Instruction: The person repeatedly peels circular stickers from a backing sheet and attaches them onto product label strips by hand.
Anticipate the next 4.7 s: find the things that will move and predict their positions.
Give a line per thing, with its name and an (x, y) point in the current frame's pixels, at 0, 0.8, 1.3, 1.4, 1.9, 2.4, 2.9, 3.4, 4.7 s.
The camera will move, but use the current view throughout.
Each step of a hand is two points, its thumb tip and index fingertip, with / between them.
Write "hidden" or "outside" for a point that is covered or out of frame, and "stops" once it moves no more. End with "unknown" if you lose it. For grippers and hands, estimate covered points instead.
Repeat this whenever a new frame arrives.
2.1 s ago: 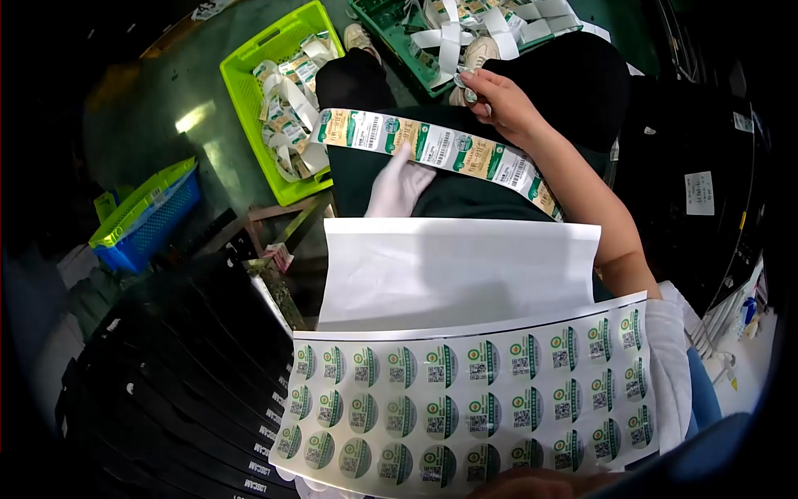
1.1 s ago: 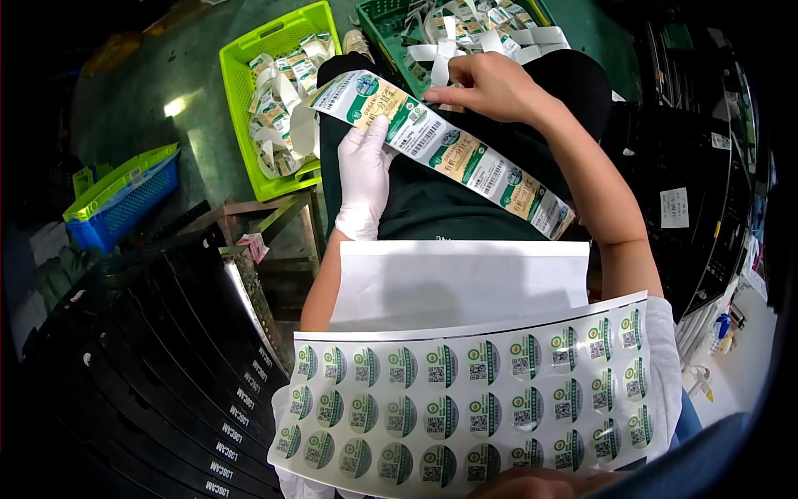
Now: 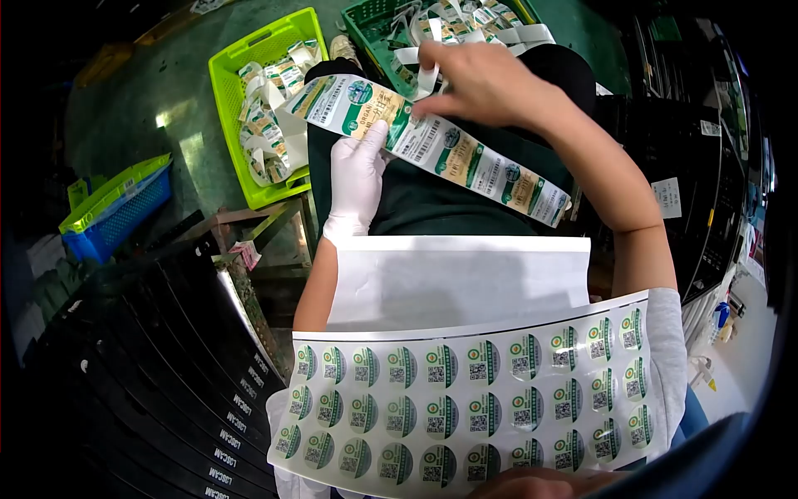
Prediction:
long product label strip: (430, 142) (436, 136) (437, 143) (436, 139) (443, 130) (439, 137) (447, 125) (443, 127) (404, 211)
backing sheet of round QR stickers: (464, 367) (464, 367) (464, 367) (464, 367) (464, 367) (464, 367) (464, 367) (464, 367) (432, 158)
bunch of round green stickers: (411, 110) (440, 113) (422, 114) hidden hidden hidden (458, 90) (447, 97) hidden
left hand: (377, 121)/(393, 113) (394, 121)/(418, 117) (365, 119)/(386, 98) (383, 122)/(400, 94) (389, 114)/(408, 106) (353, 112)/(367, 83) (398, 113)/(421, 105) (391, 114)/(412, 101) (220, 234)/(293, 113)
right hand: (426, 89)/(442, 72) (459, 119)/(451, 101) (438, 121)/(445, 106) (416, 108)/(423, 101) (467, 110)/(441, 85) (444, 112)/(441, 96) (466, 83)/(438, 46) (452, 100)/(427, 70) (584, 130)/(575, 121)

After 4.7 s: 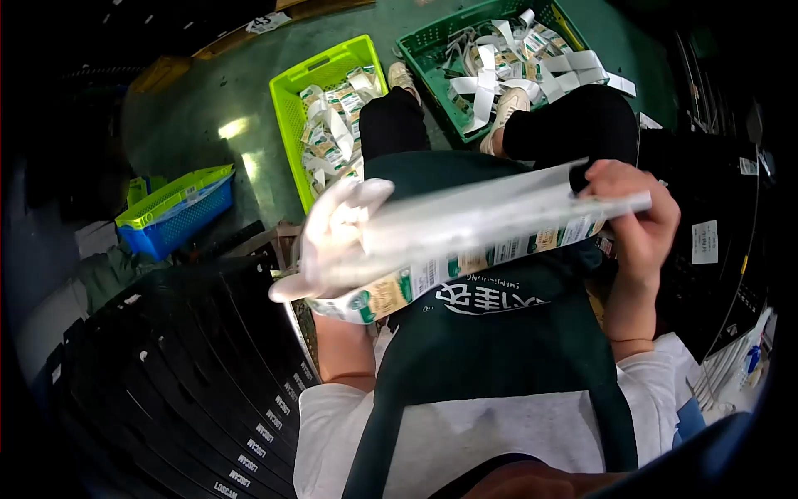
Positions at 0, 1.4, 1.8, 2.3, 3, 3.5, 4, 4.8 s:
long product label strip: (443, 271) (485, 258) (483, 269) (494, 256) (379, 246) (426, 214) (456, 187) (459, 203)
backing sheet of round QR stickers: (474, 218) (500, 208) (500, 214) (503, 198) (530, 392) stops
bunch of round green stickers: hidden hidden (514, 83) (597, 115) (453, 181) (465, 163) (478, 138) (469, 158)
left hand: (293, 278)/(354, 180) (452, 203)/(453, 190) (460, 201)/(459, 192) (436, 222)/(438, 213) (389, 111)/(388, 90) (384, 148)/(388, 111) (406, 177)/(411, 160) (396, 181)/(402, 164)
right hand: (607, 202)/(599, 193) (502, 120)/(517, 116) (510, 109)/(526, 106) (604, 127)/(623, 40) (473, 245)/(468, 206) (487, 210)/(492, 179) (471, 155)/(487, 156) (460, 175)/(491, 161)

